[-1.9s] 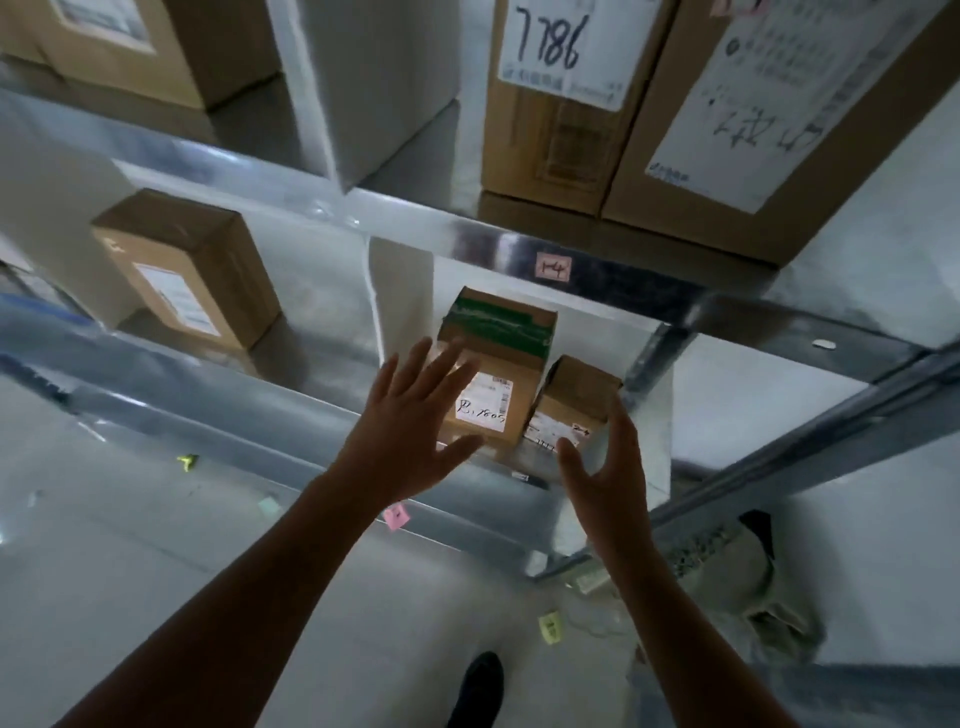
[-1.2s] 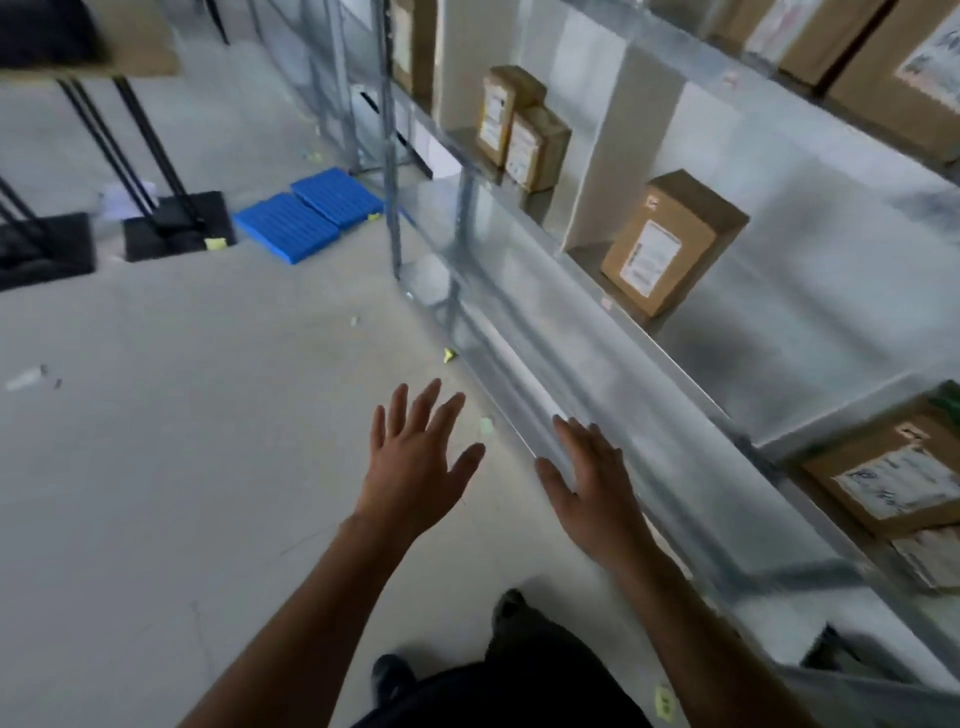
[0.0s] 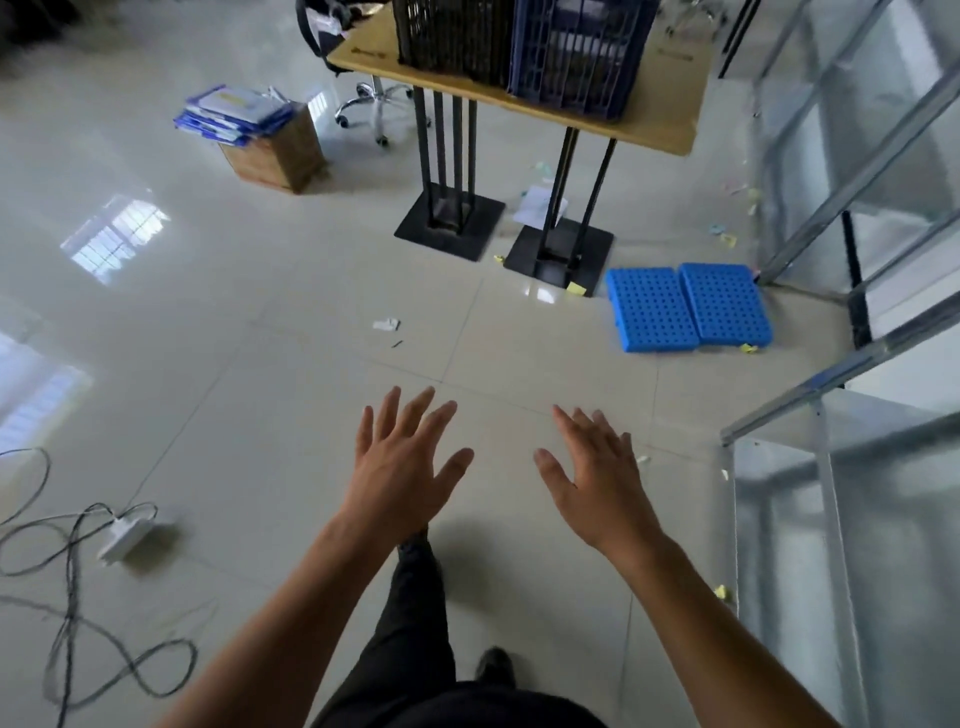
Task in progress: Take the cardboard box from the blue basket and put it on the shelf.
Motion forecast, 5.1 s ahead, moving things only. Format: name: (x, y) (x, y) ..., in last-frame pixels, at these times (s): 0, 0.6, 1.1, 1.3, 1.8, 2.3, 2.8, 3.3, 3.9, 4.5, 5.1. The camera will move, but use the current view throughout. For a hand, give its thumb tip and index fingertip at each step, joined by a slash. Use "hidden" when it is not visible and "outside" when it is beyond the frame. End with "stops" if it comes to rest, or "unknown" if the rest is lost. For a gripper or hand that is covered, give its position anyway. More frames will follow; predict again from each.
cardboard box marked 040189: hidden (581, 14) (581, 14) (581, 14) (581, 14) (581, 14) (578, 21) outside outside outside outside
left hand: (466, 446)/(450, 395) (474, 181)/(467, 164) (556, 45)/(546, 30) (570, 1)/outside outside outside (578, 13)/(557, 28) outside outside outside outside
right hand: (542, 448)/(557, 403) (506, 197)/(529, 183) (593, 50)/(607, 51) outside/(623, 4) outside outside (605, 1)/outside outside outside outside outside

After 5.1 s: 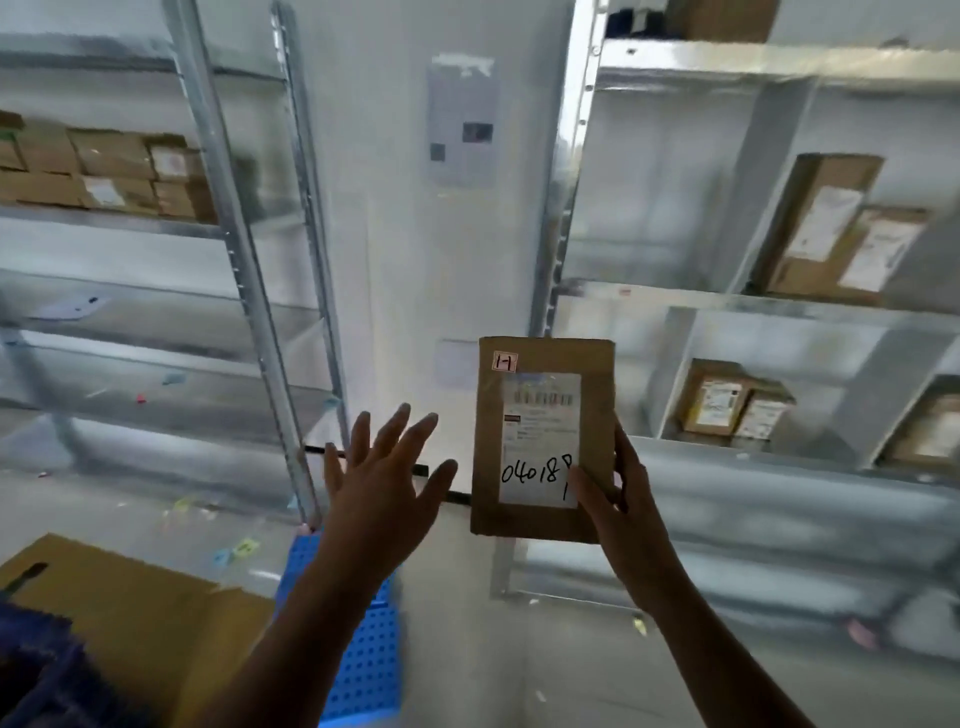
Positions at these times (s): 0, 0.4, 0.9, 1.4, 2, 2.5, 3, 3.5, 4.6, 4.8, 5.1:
cardboard box marked 040189: (543, 438) (702, 418) (677, 327) (627, 243) (620, 218) (609, 227) (595, 227) (597, 226) hidden hidden hidden
left hand: (449, 462)/(429, 408) (642, 429)/(608, 382) (636, 358)/(609, 306) (606, 283)/(577, 242) (608, 255)/(586, 223) (593, 275)/(572, 240) (584, 270)/(563, 237) (584, 272)/(566, 242) (366, 526)/(309, 508) (221, 633)/(128, 638) outside
right hand: (572, 473)/(603, 416) (733, 451)/(749, 408) (697, 351)/(717, 319) (638, 265)/(668, 235) (629, 242)/(643, 215) (609, 263)/(643, 218) (600, 263)/(622, 221) (603, 264)/(619, 226) (398, 499)/(376, 468) (287, 579)/(254, 535) (82, 651)/(41, 610)

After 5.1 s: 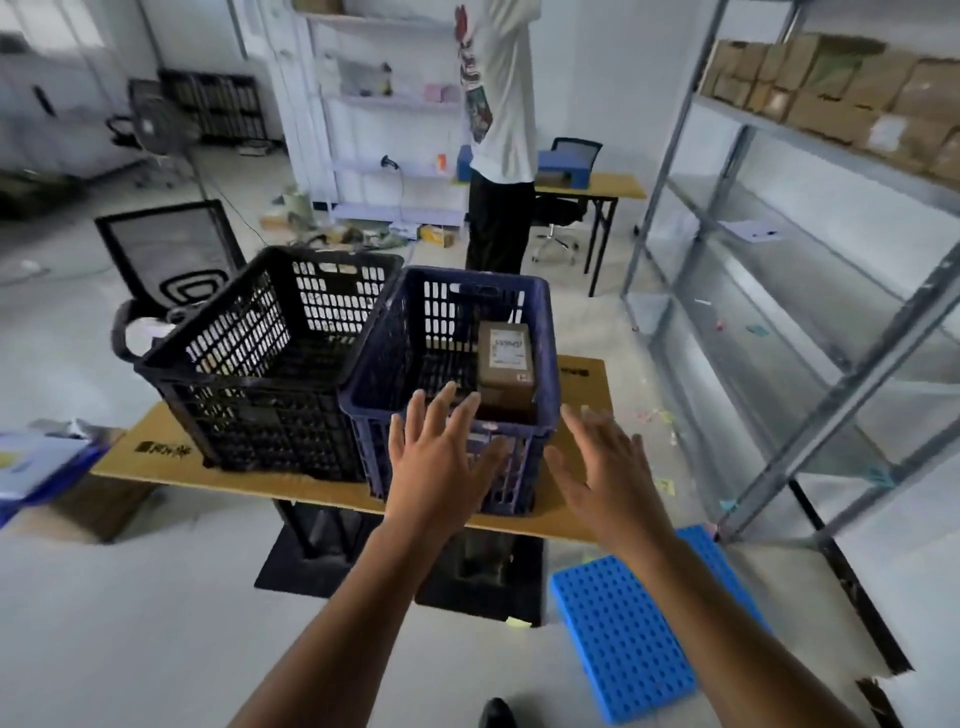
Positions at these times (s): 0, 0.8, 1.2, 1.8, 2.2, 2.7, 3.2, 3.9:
cardboard box marked 0553: (506, 365) (506, 365) (508, 359) (525, 296) (624, 545) outside hidden hidden
left hand: (500, 435)/(472, 387) (498, 362)/(468, 349) (509, 365)/(481, 364) (513, 322)/(500, 290) (595, 512)/(610, 439) unknown
right hand: (553, 445)/(565, 401) (521, 373)/(548, 343) (522, 373)/(546, 345) (519, 341)/(556, 312) (631, 644)/(708, 602) unknown

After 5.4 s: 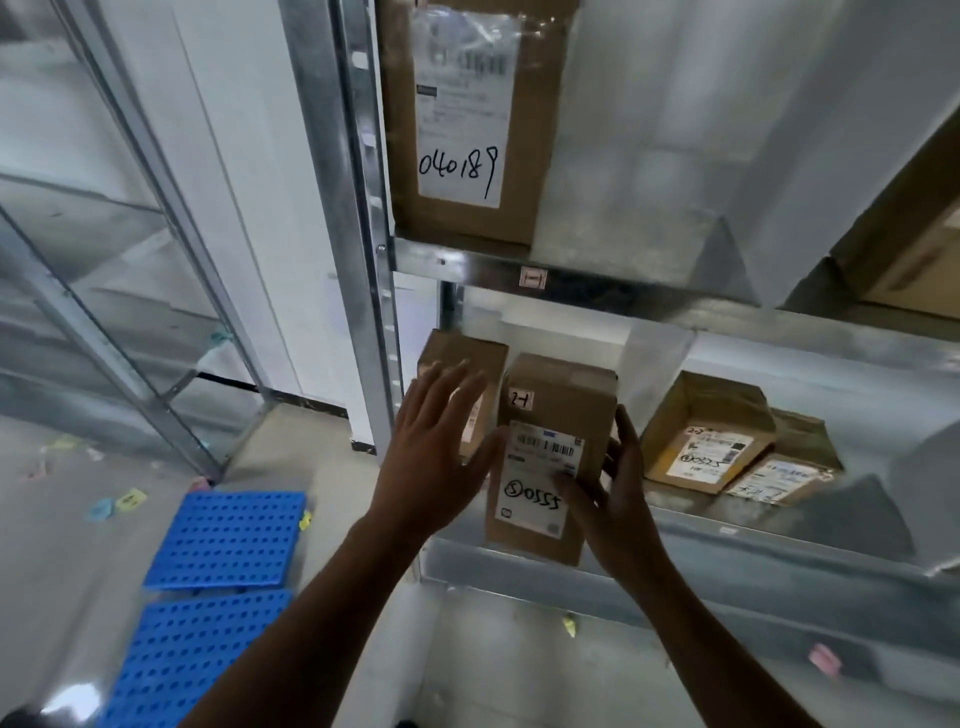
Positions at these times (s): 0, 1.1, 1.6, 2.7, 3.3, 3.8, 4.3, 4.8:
cardboard box marked 0553: (549, 458) (552, 398) (543, 407) (534, 418) stops
left hand: (503, 430)/(479, 375) (500, 431)/(488, 357) (495, 431)/(489, 350) (473, 443)/(446, 375) outside unknown
right hand: (555, 472)/(617, 404) (554, 376)/(586, 345) (545, 376)/(577, 352) (513, 438)/(517, 389) outside outside unknown

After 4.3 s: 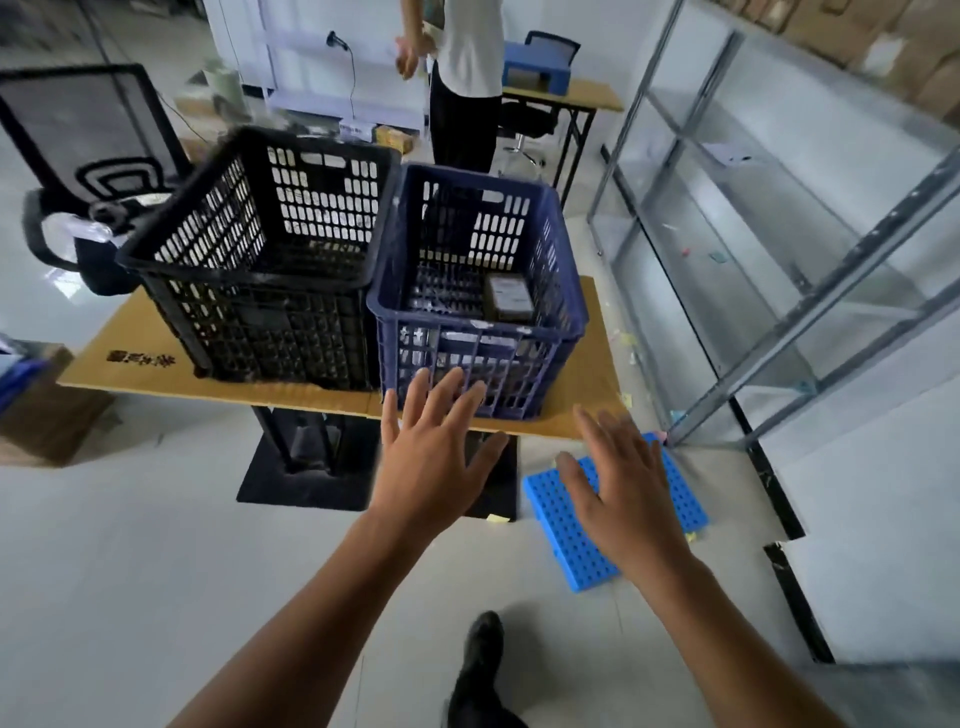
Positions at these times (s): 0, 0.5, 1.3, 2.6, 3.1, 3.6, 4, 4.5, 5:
small cardboard box with barcode label: (509, 297) (509, 297) (510, 297) (664, 274) outside outside hidden hidden outside
left hand: (502, 432)/(480, 380) (535, 276)/(515, 246) (508, 294)/(474, 291) (649, 260)/(665, 218) outside outside outside unknown
right hand: (564, 455)/(578, 407) (571, 283)/(578, 262) (531, 255)/(551, 236) (682, 248)/(725, 241) outside unknown

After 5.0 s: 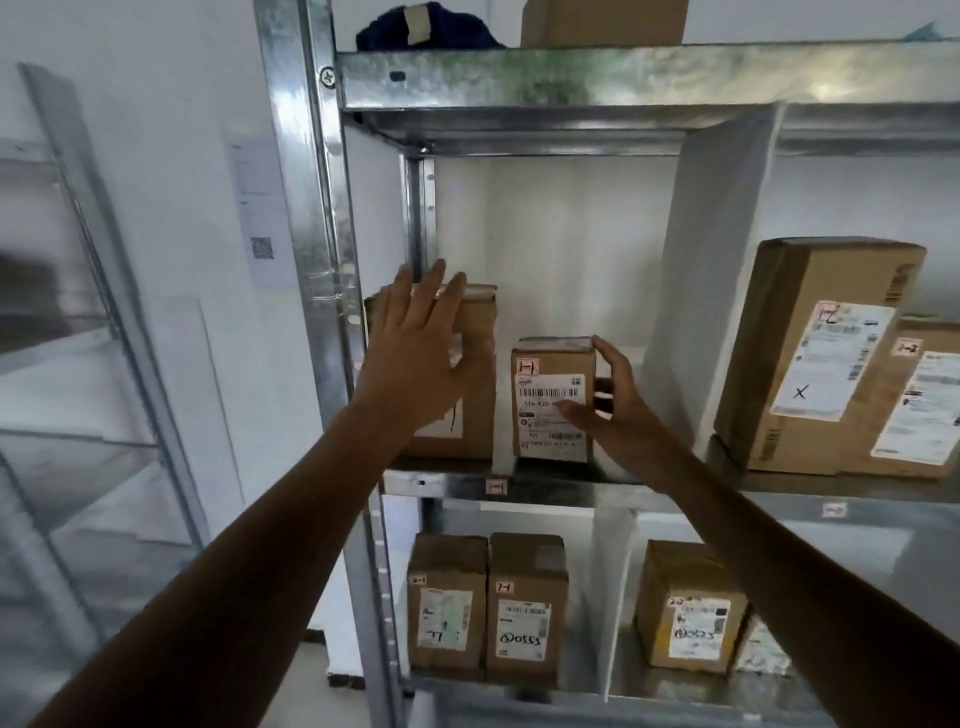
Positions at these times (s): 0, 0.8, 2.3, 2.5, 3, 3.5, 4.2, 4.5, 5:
right hand: (554, 412)/(581, 347) (532, 390)/(544, 330) unknown

